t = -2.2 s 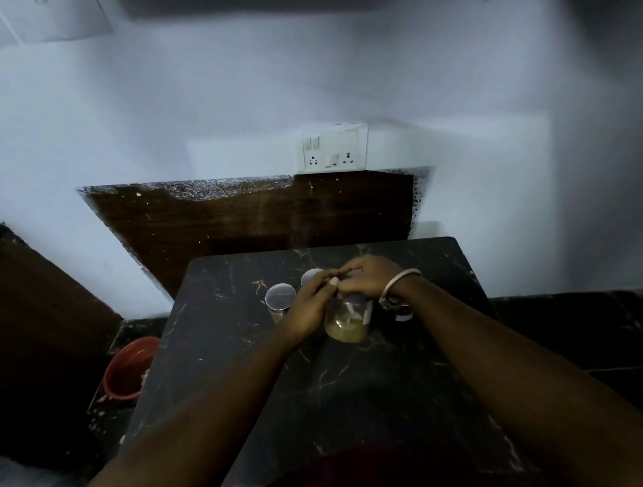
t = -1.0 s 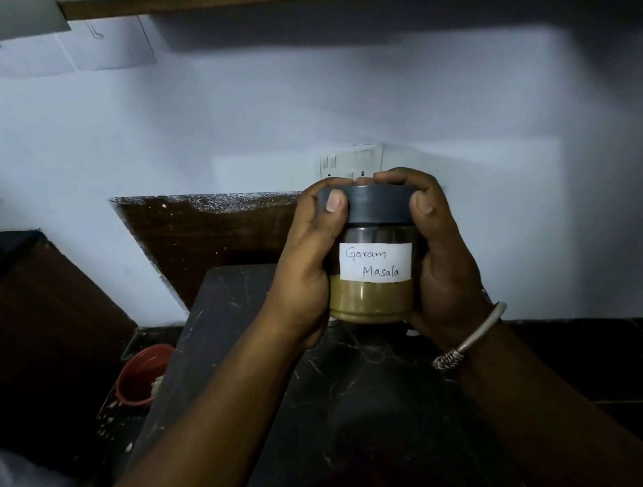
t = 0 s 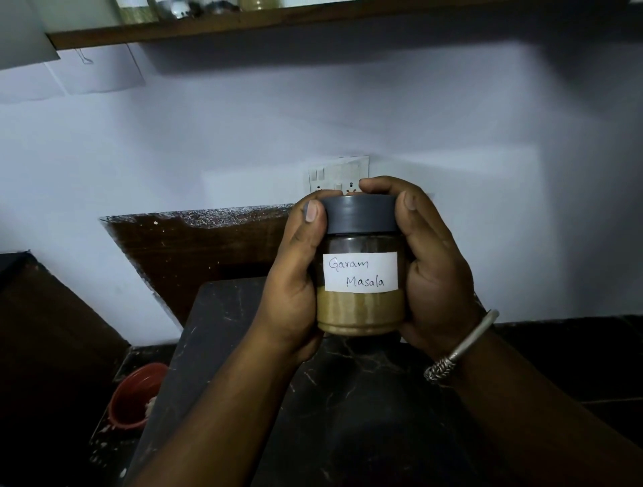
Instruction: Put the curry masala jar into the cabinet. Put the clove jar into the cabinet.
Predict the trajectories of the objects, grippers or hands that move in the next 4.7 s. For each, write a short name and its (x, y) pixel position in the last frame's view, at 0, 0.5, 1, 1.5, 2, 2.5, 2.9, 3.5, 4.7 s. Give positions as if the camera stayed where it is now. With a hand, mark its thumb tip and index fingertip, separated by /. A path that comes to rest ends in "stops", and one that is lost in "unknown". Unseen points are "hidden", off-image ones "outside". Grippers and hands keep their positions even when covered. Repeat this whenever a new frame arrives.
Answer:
garam masala jar with dark lid: (361, 265) (360, 265) (357, 261) (343, 155) outside outside outside stops
cloves jar with silver lid: (400, 307) (400, 307) (400, 307) (400, 307) hidden hidden hidden hidden (387, 352)
left hand: (314, 206)/(340, 206) (312, 208)/(339, 209) (313, 204)/(338, 197) (310, 86)/(327, 77) outside outside/(273, 9) (274, 9)/(276, 8) outside/(272, 3) (358, 353)/(370, 342)
right hand: (398, 196)/(364, 187) (396, 197)/(363, 188) (392, 194)/(360, 186) (349, 99)/(346, 58) outside outside outside outside (384, 352)/(371, 331)

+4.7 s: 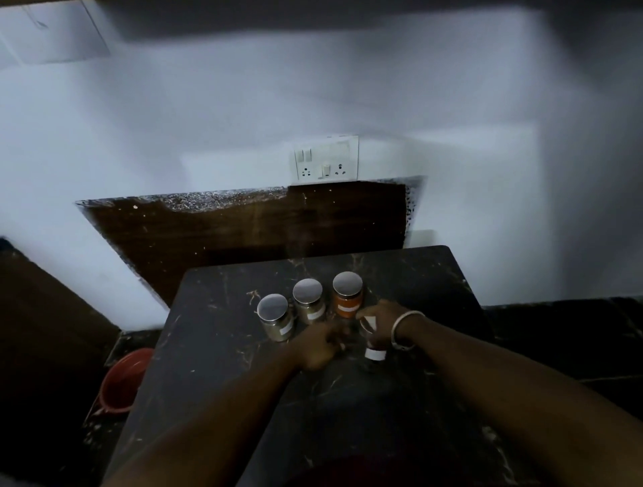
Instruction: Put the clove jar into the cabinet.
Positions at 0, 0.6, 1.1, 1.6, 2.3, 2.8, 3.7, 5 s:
cloves jar with silver lid: (375, 339) (320, 251) (317, 242) (322, 249) (329, 259) (330, 261) outside outside
left hand: (342, 345)/(355, 333) (300, 212)/(311, 207) (281, 184)/(315, 187) (286, 183)/(319, 189) (288, 193)/(322, 199) (291, 192)/(328, 198) outside outside
right hand: (369, 342)/(358, 321) (337, 202)/(324, 192) (347, 178)/(323, 163) (350, 183)/(326, 162) (362, 185)/(337, 162) (361, 190)/(338, 170) outside outside

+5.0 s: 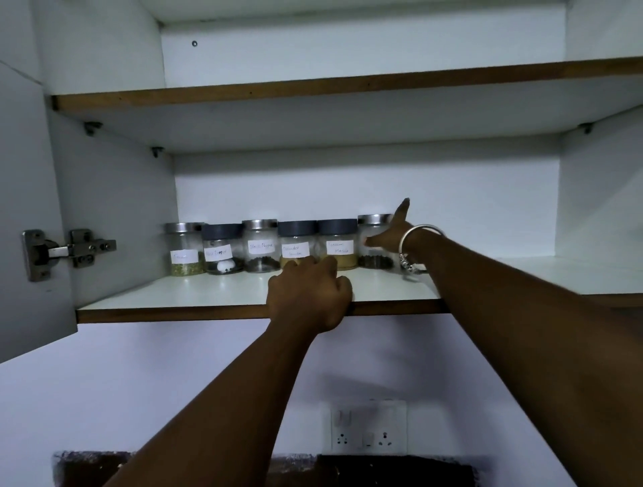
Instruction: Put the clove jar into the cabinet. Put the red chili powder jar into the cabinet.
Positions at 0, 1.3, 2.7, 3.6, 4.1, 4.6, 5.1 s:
red chili powder jar: hidden outside outside outside hidden (513, 327) (449, 246)
left hand: (340, 275)/(330, 280) outside outside outside outside (428, 224)/(442, 227) (404, 266)/(399, 266)
right hand: (366, 242)/(406, 200) outside outside outside outside (470, 294)/(474, 214) (427, 231)/(459, 215)

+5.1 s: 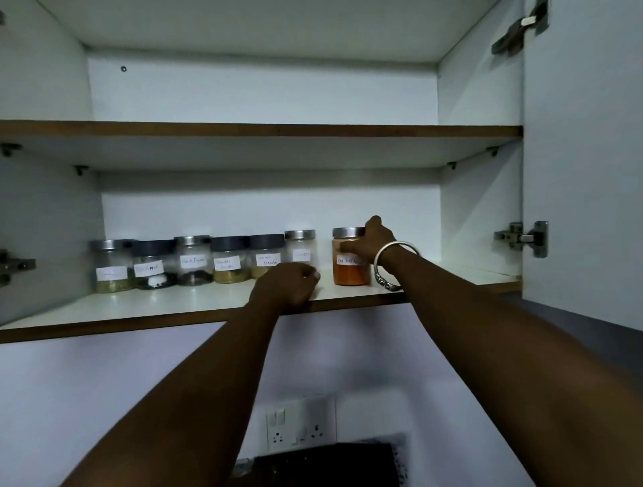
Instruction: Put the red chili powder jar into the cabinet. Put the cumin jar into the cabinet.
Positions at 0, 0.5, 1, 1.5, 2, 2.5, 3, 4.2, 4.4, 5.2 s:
red chili powder jar: (351, 256) (332, 251) stops
silver-lidded jar of brown spice (cumin): outside outside outside outside outside outside outside outside outside (366, 243)
left hand: (316, 273)/(315, 273) (310, 277)/(313, 275) (309, 275)/(309, 279) (299, 280)/(303, 282) outside outside outside outside (307, 486)/(321, 471) (337, 244)/(339, 253)
right hand: (335, 244)/(361, 231) (319, 246)/(335, 244) (315, 239)/(339, 242) (289, 259)/(287, 271) outside outside outside outside outside/(332, 457) (360, 221)/(372, 216)

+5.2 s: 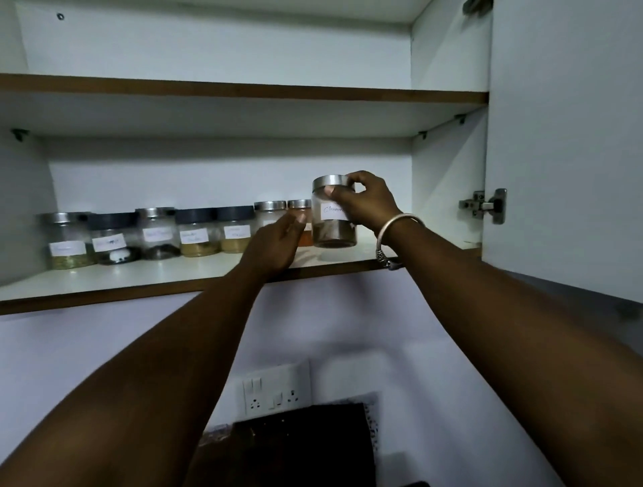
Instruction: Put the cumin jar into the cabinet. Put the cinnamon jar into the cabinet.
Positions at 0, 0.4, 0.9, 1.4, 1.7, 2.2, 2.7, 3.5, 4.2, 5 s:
cinnamon jar with silver lid: outside outside outside outside outside outside outside outside outside (295, 422)
left hand: (304, 211)/(308, 221) (301, 235)/(297, 248) (303, 234)/(298, 248) (302, 230)/(306, 240) (285, 220)/(304, 224) outside outside outside outside (278, 303)/(286, 295)
right hand: (327, 189)/(341, 183) (324, 213)/(336, 200) (327, 212)/(337, 201) (298, 201)/(309, 215) (266, 208)/(252, 238) outside outside (195, 476)/outside outside/(232, 460) (300, 358)/(315, 293)

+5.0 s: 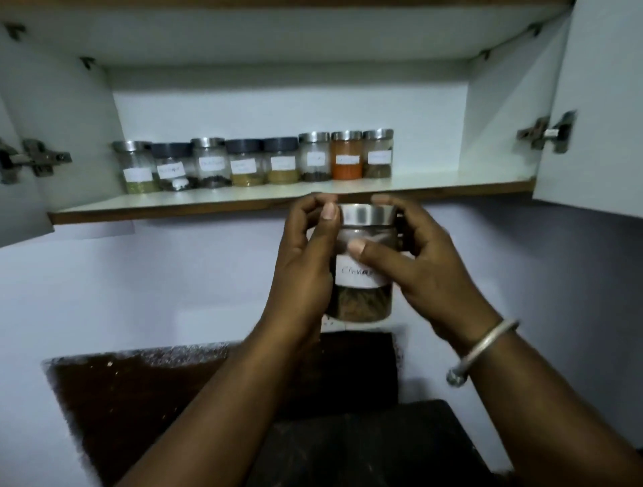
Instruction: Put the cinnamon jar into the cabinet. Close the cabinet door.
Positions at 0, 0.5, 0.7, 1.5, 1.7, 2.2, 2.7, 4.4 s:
cinnamon jar with silver lid: (363, 263) (414, 148) (408, 148) (406, 143) stops
wooden cabinet door with white inner face: (18, 191) (18, 191) (18, 191) (18, 191) (18, 191) (18, 191) (18, 191) (138, 14)
left hand: (336, 203)/(342, 198) (349, 167)/(338, 181) (347, 167)/(339, 185) (347, 171)/(339, 187) (346, 170)/(339, 182) (248, 159)/(244, 143) unknown
right hand: (356, 244)/(367, 200) (406, 145)/(422, 127) (406, 150)/(420, 140) (392, 156)/(402, 153) (375, 156)/(379, 165) (199, 148)/(206, 180) unknown

